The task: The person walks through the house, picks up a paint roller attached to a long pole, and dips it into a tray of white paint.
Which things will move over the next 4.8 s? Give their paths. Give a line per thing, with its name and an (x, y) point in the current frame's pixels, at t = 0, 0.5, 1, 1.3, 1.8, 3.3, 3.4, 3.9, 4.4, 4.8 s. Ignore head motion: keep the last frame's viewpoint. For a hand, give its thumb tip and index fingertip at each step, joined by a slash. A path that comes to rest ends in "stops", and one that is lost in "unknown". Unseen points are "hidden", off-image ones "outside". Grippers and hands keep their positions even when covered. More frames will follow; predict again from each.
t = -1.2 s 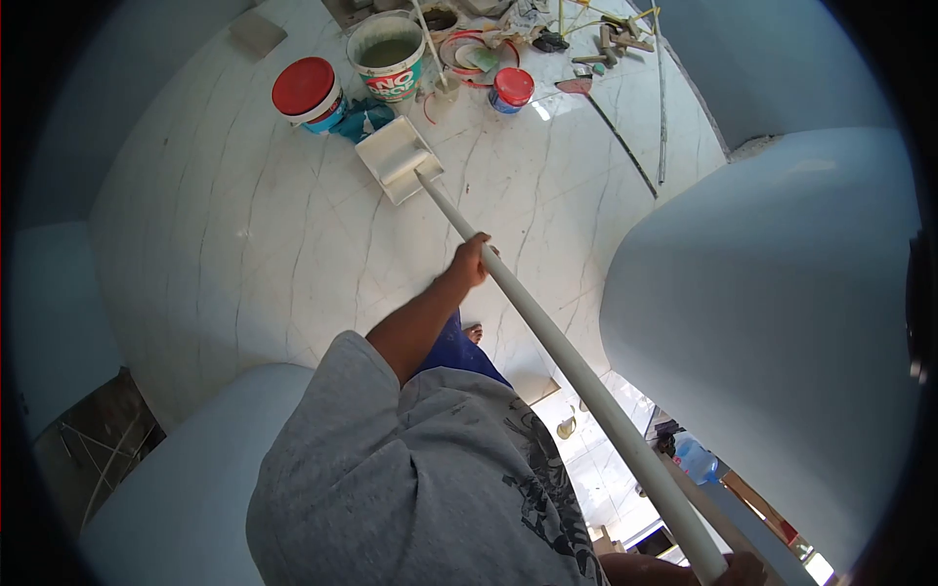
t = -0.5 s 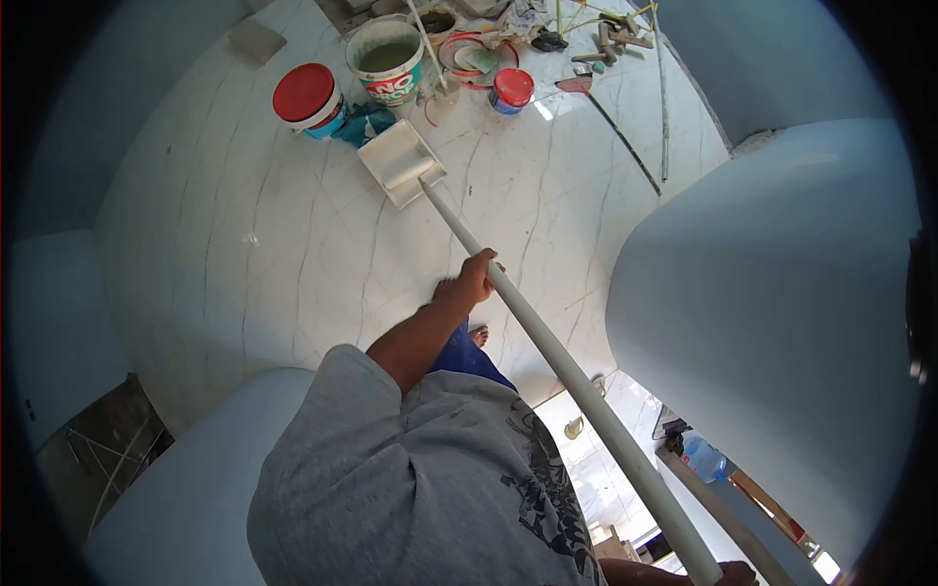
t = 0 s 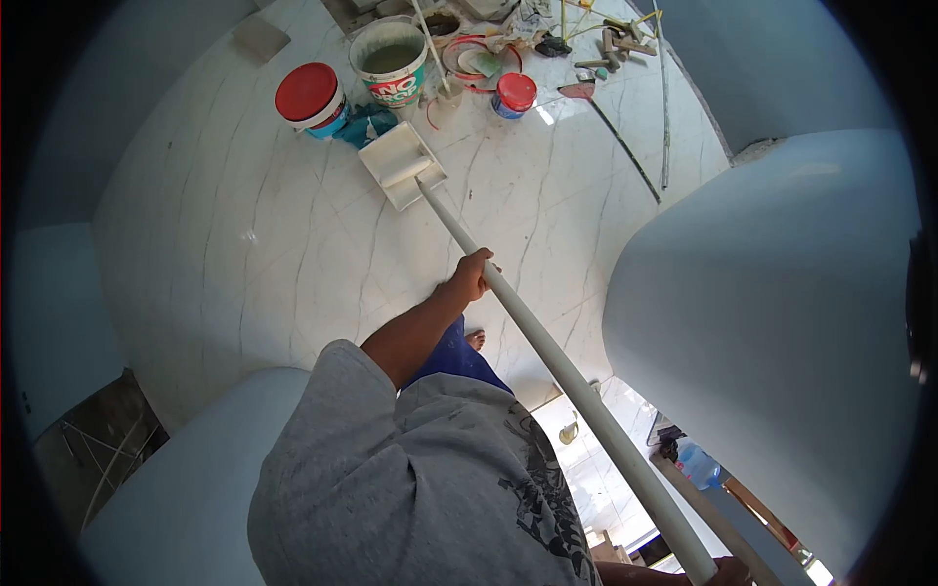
paint roller on long pole: (538, 335) (551, 341) (550, 337) (548, 341) (547, 342) (540, 318) (531, 307) (545, 321) (559, 340) (560, 365)
left hand: (490, 249)/(492, 258) (505, 261)/(509, 272) (505, 256)/(507, 265) (504, 264)/(506, 273) (502, 262)/(503, 272) (492, 239)/(493, 248) (485, 231)/(486, 240) (495, 242)/(495, 250) (510, 268)/(509, 271) (525, 297)/(522, 300)
right hand: (727, 584)/outside outside (757, 573)/(747, 585) outside outside (754, 573)/outside (751, 561)/(747, 584) (752, 554)/(743, 578) (734, 581)/(743, 578) (714, 584)/(718, 580)

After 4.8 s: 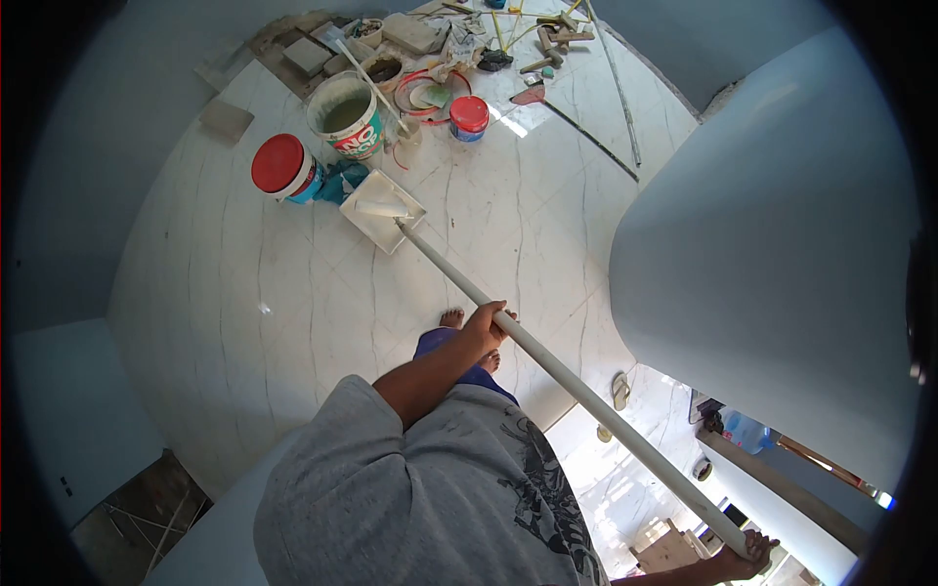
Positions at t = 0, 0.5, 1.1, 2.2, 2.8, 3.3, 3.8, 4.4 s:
paint roller on long pole: (544, 357) (534, 363) (517, 381) (509, 377) (500, 378) (477, 354) (431, 294) (443, 285)
left hand: (504, 303)/(503, 307) (495, 302)/(499, 312) (493, 327)/(490, 334) (489, 335)/(489, 339) (477, 326)/(476, 333) (471, 325)/(468, 329) (436, 282)/(436, 287) (451, 286)/(442, 277)
right hand: (766, 550)/(769, 544) (730, 566)/(732, 568) (706, 573)/(708, 576) (587, 471)/(592, 468) (581, 491)/(586, 484) (560, 479)/(568, 474) (497, 415)/(510, 412) (506, 374)/(519, 364)

